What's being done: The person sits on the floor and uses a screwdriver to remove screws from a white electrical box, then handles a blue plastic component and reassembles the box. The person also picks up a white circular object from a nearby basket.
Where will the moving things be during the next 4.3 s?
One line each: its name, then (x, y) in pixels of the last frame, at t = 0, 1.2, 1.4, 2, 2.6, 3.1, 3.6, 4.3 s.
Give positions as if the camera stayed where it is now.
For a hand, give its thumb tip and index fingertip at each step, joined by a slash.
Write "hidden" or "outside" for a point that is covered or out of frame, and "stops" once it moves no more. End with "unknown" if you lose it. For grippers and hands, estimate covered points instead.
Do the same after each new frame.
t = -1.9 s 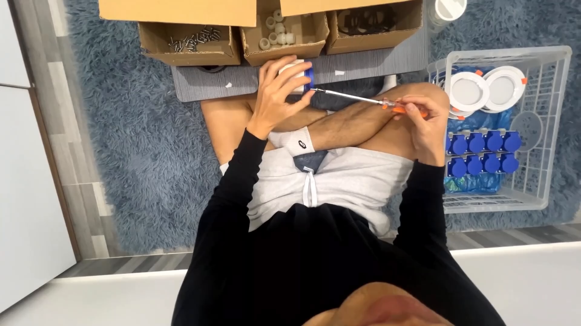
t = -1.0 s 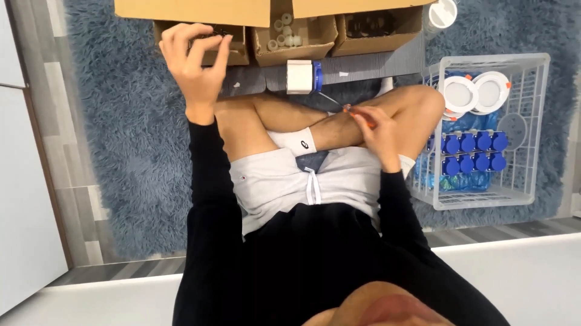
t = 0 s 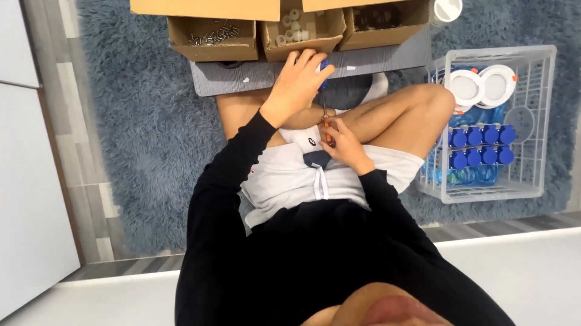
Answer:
orange-handled screwdriver: (326, 121) (344, 130) (345, 132) (345, 97) (345, 97) (345, 97) (345, 97) (316, 123)
blue lidded socket with black back: (323, 72) (323, 81) (329, 96) (340, 123) (327, 111) (284, 103) (290, 110) (306, 121)
black rubber gasket: hidden hidden hidden (353, 120) (338, 103) (425, 3) hidden hidden
left hand: (313, 81)/(326, 68) (328, 97)/(334, 77) (339, 112)/(338, 95) (352, 138)/(348, 119) (336, 125)/(331, 107) (296, 114)/(276, 96) (301, 124)/(285, 102) (302, 122)/(307, 109)
right hand: (321, 144)/(322, 131) (323, 159)/(329, 149) (323, 165)/(327, 153) (357, 113)/(353, 99) (348, 93)/(346, 93) (439, 5)/outside (442, 5)/outside (301, 148)/(321, 151)

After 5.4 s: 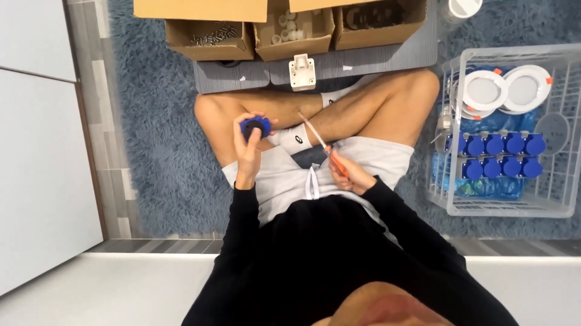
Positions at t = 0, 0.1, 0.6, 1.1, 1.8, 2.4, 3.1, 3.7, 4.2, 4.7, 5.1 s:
orange-handled screwdriver: (326, 148) (323, 153) (368, 148) (367, 138) (330, 121) (326, 111) (329, 107) (329, 114) stops
blue lidded socket with black back: (255, 128) (256, 130) (291, 139) (304, 117) (273, 106) (269, 95) (269, 93) stops
left hand: (255, 126)/(251, 116) (260, 128)/(253, 118) (292, 129)/(294, 126) (312, 112)/(311, 107) (283, 99)/(280, 97) (281, 88)/(276, 88) (279, 83)/(277, 85) (278, 76)/(278, 84) stops
right hand: (336, 150)/(333, 168) (331, 158)/(335, 174) (373, 164)/(370, 149) (373, 148)/(371, 136) (346, 137)/(344, 124) (341, 128)/(340, 117) (343, 121)/(340, 113) (335, 131)/(336, 117) (337, 130)/(339, 118) (343, 125)/(341, 111) (338, 129)/(335, 115)

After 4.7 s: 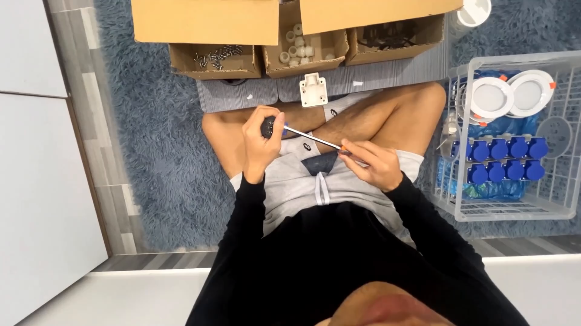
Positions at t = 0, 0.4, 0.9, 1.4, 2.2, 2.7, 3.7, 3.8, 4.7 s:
left hand: (281, 113)/(282, 120) (278, 112)/(278, 120) (277, 112)/(277, 118) (283, 114)/(280, 121) (288, 110)/(281, 117) (293, 118)/(283, 120) (290, 111)/(283, 119) (288, 113)/(283, 119) (285, 112)/(280, 120)
right hand: (344, 154)/(341, 143) (339, 159)/(336, 146) (339, 160)/(338, 150) (337, 163)/(334, 150) (338, 162)/(339, 152) (344, 165)/(346, 153) (337, 160)/(337, 150) (347, 157)/(341, 161) (339, 160)/(337, 148)

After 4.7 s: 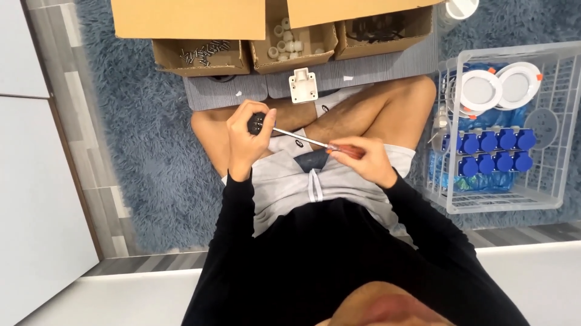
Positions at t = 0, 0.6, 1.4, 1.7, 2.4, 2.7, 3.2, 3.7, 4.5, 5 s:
orange-handled screwdriver: (322, 145) (319, 148) (322, 147) (322, 147) (319, 154) (324, 150) (326, 159) (324, 152) (320, 158) (325, 160)
blue lidded socket with black back: (258, 123) (258, 122) (255, 121) (257, 121) (259, 121) (261, 123) (265, 134) (264, 125) (269, 129) (273, 134)
left hand: (274, 109)/(270, 117) (275, 109)/(270, 116) (269, 106)/(266, 114) (271, 106)/(268, 115) (273, 105)/(271, 113) (278, 109)/(272, 116) (286, 128)/(271, 125) (284, 115)/(273, 118) (287, 122)/(277, 125) (290, 129)/(280, 130)
right hand: (330, 156)/(328, 144) (334, 155)/(329, 152) (331, 157)/(331, 148) (331, 156)/(332, 147) (336, 156)/(327, 158) (332, 157)/(331, 147) (336, 170)/(336, 158) (330, 163)/(331, 151) (332, 156)/(332, 173) (339, 164)/(333, 164)

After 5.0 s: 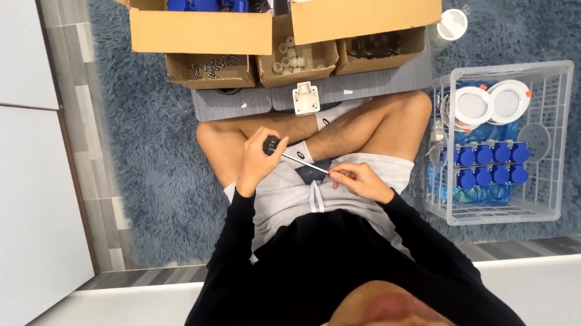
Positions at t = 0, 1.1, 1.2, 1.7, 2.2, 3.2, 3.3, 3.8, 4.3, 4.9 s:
orange-handled screwdriver: (321, 170) (356, 154) stops
blue lidded socket with black back: (271, 145) (310, 163) (314, 163) (313, 168) (313, 175) (308, 154) stops
left hand: (287, 140)/(279, 141) (305, 150)/(317, 152) (304, 148)/(319, 152) (299, 151)/(315, 155) (304, 160)/(312, 175) (319, 168)/(310, 142) (317, 167)/(313, 143) (318, 177)/(315, 143) (314, 166)/(310, 139) (310, 159)/(307, 134)
right hand: (335, 175)/(329, 175) (306, 180)/(305, 144) (302, 177)/(305, 144) (305, 182)/(306, 155) (332, 170)/(317, 167) (313, 160)/(313, 140) (312, 160)/(312, 141) (316, 164)/(312, 149) (315, 160)/(314, 137) (316, 160)/(316, 144)

